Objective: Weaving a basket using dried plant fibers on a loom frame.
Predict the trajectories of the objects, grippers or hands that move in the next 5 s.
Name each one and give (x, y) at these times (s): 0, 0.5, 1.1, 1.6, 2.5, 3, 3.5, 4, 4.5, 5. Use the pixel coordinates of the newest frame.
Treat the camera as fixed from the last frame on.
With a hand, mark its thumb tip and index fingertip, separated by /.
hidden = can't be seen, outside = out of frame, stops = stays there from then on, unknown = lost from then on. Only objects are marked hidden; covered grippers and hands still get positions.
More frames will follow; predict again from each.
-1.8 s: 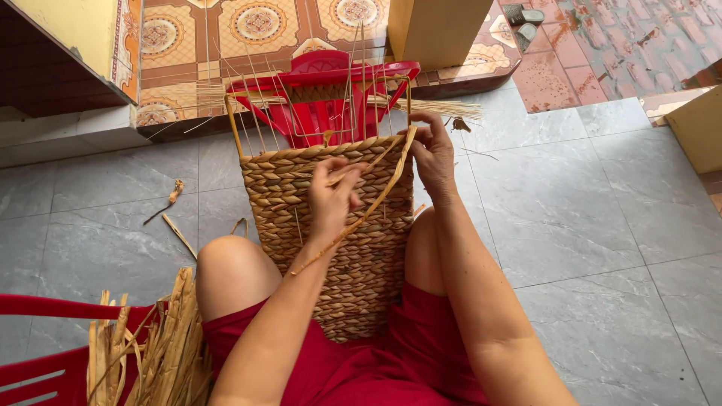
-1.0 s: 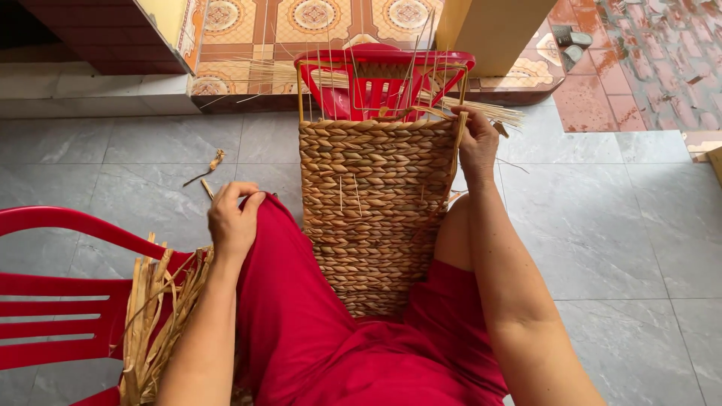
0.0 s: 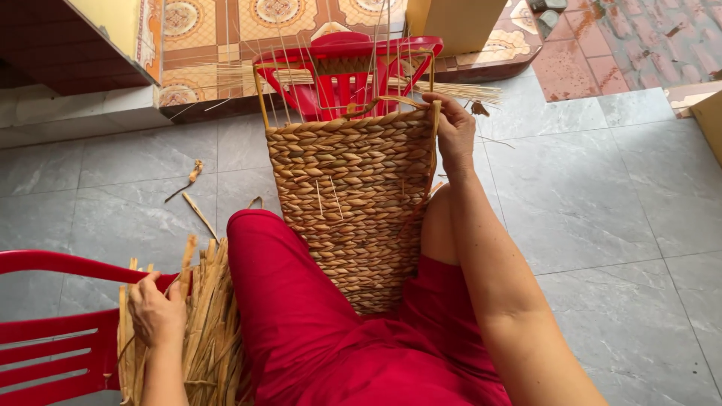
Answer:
woven basket on wire frame: (357, 201) (354, 200) (355, 198) (354, 193) (353, 177) (350, 186) (351, 185) (355, 181) (356, 178) (354, 184)
long dried fiber strand: (432, 160) (433, 160) (434, 159) (429, 156) (512, 145) (515, 163) (537, 150) (500, 179) (480, 173) (473, 181)
long dried fiber strand: hidden hidden (206, 306) (168, 190) (307, 180) (304, 194) (326, 119) (337, 110) (359, 137) (317, 135)
left hand: (177, 284)/(165, 279) (198, 284)/(191, 287) (218, 284)/(215, 279) (160, 132)/(169, 121) (420, 86)/(417, 87) (423, 91)/(421, 92) (422, 97)/(414, 92) (419, 80)/(416, 86) (370, 130)/(385, 125) (409, 122)/(408, 88)
right hand: (431, 107)/(426, 94) (429, 104)/(424, 94) (431, 105)/(427, 93) (430, 100)/(432, 92) (442, 105)/(444, 86) (437, 88)/(431, 93) (560, 111)/(548, 111) (450, 108)/(446, 97) (430, 107)/(425, 88) (425, 113)/(422, 90)

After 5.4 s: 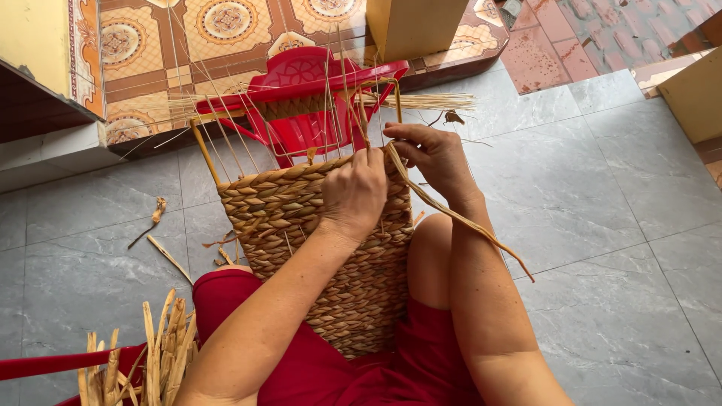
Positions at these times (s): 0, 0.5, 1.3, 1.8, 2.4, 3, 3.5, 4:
long dried fiber strand: (453, 214) (408, 207) (368, 202) (265, 150) (247, 141) (267, 147) (262, 143) (264, 159)
long dried fiber strand: (316, 209) (319, 194) (325, 162) (334, 194) (253, 170) (285, 137) (280, 191) (304, 174)
left hand: (373, 153)/(373, 156) (370, 179)/(356, 180) (340, 157)/(337, 142) (375, 164)/(376, 147) (367, 148)/(360, 125) (359, 122)/(370, 121) (345, 156)/(334, 146) (354, 170)/(332, 154)
right hand: (394, 146)/(388, 129) (385, 127)/(388, 123) (379, 140)/(374, 132) (385, 127)/(387, 126) (367, 137)/(368, 131) (372, 127)/(368, 124) (364, 135)/(369, 126) (363, 131)/(370, 126)

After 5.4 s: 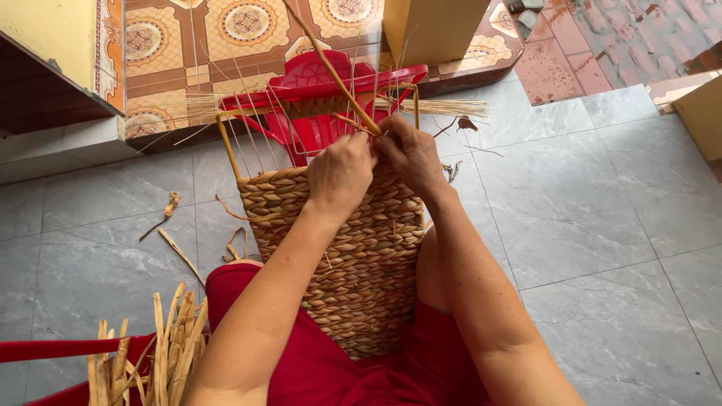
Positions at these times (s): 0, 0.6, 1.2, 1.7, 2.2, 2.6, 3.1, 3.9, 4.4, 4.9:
long dried fiber strand: (333, 73) (307, 145) (283, 176) (262, 141) (283, 147) (285, 190) (272, 215) (284, 204) (329, 151) (320, 98)
long dried fiber strand: (288, 209) (324, 191) (322, 192) (257, 175) (276, 166) (260, 196) (304, 183) (271, 212) (287, 202) (305, 191)
left hand: (368, 144)/(364, 141) (371, 166)/(368, 144) (359, 175)/(348, 158) (363, 174)/(347, 155) (359, 132)/(353, 126) (334, 156)/(341, 156) (343, 162)/(323, 136) (356, 184)/(341, 162) (328, 149)/(319, 144) (348, 146)/(345, 132)
right hand: (377, 138)/(380, 133) (370, 146)/(371, 144) (383, 131)/(385, 125) (358, 147)/(363, 143) (371, 141)/(372, 135) (362, 142)/(364, 135) (356, 152)/(357, 151) (362, 142)/(369, 131) (343, 154)/(345, 147) (356, 148)/(359, 138)

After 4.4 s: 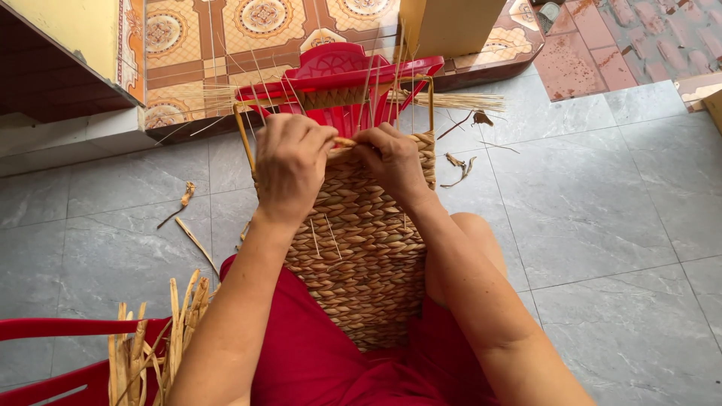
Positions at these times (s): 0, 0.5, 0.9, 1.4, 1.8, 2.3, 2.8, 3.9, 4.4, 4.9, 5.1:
long dried fiber strand: (342, 142) (334, 89) (327, 98) (283, 166) (281, 155) (287, 152) (311, 118) (315, 165) (323, 200) (409, 181) (385, 156)
long dried fiber strand: (299, 192) (317, 182) (332, 174) (339, 169) hidden hidden hidden hidden hidden hidden hidden
short dried fiber strand: hidden (357, 170) (361, 169) (354, 172) hidden hidden hidden hidden hidden hidden (322, 202)
left hand: (341, 139)/(332, 134) (361, 138)/(358, 124) (360, 165)/(357, 165) (339, 157)/(329, 156) (358, 180)/(335, 156) (335, 152)/(324, 147) (336, 160)/(327, 154) (339, 155)/(334, 152) (341, 155)/(339, 150) (339, 153)/(339, 159) (324, 158)/(326, 163)
right hand: (355, 146)/(357, 139) (369, 140)/(372, 130) (358, 136)/(360, 133) (356, 143)/(363, 140) (356, 142)/(361, 138) (346, 156)/(345, 143) (352, 145)/(357, 138) (363, 172)/(352, 153) (349, 157)/(347, 151) (359, 158)/(362, 152) (355, 158)/(359, 145)

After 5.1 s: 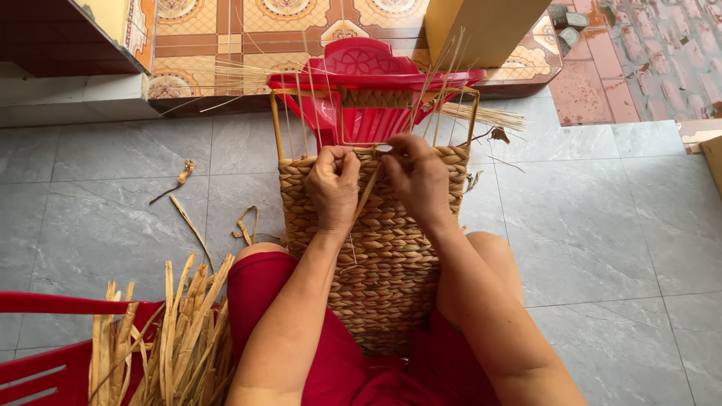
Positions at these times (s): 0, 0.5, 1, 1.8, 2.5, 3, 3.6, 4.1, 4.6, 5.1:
long dried fiber strand: (417, 158) (425, 132) (431, 141) (419, 148) hidden hidden hidden hidden hidden hidden
long dried fiber strand: hidden hidden (339, 161) (272, 166) (269, 155) (283, 153) (324, 181) (319, 171) (310, 191) (313, 186)
short dried fiber strand: (365, 194) (365, 194) (365, 194) (365, 194) (347, 153) (341, 137) (364, 118) (320, 163) (317, 172) (317, 171)
left hand: (353, 152)/(354, 158) (361, 152)/(352, 163) (344, 145)/(341, 150) (152, 187)/(139, 192) (354, 157)/(350, 147) (357, 148)/(348, 152) (378, 166)/(371, 162) (335, 157)/(326, 157) (182, 255)/(169, 248) (176, 338)/(167, 335)
right hand: (385, 155)/(392, 143) (438, 127)/(432, 129) (467, 123)/(456, 126) (438, 124)/(431, 125) (368, 155)/(366, 139) (376, 147)/(378, 141) (379, 146)/(379, 143) (361, 154)/(364, 147) (365, 150)/(371, 150) (368, 151)/(370, 151)

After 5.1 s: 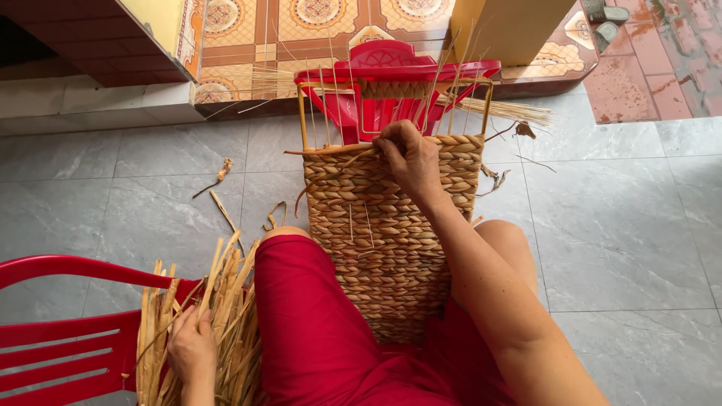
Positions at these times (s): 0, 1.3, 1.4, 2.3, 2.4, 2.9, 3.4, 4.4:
long dried fiber strand: (331, 171) (331, 175) (332, 173) (311, 180) (312, 173) (317, 135) (322, 96) (344, 132)
long dried fiber strand: (208, 295) (140, 291) (141, 267) (271, 194) (259, 191) (268, 200) (268, 200) (273, 213)
short dried fiber strand: (331, 150) (332, 150) (332, 151) (314, 143) (317, 141) (331, 144) (338, 146) (308, 158)
left hand: (208, 313)/(199, 310) (28, 214)/(47, 189) (132, 163)/(148, 162) (368, 143)/(361, 139) (365, 147)/(358, 138) (335, 145)/(331, 143) (329, 121)/(313, 95) (323, 154)/(335, 154)
right hand: (381, 137)/(384, 137) (384, 139)/(386, 137) (384, 139)/(386, 138) (375, 146)/(379, 140) (373, 133)/(378, 129) (354, 146)/(352, 133) (362, 132)/(364, 126) (348, 140)/(348, 128)

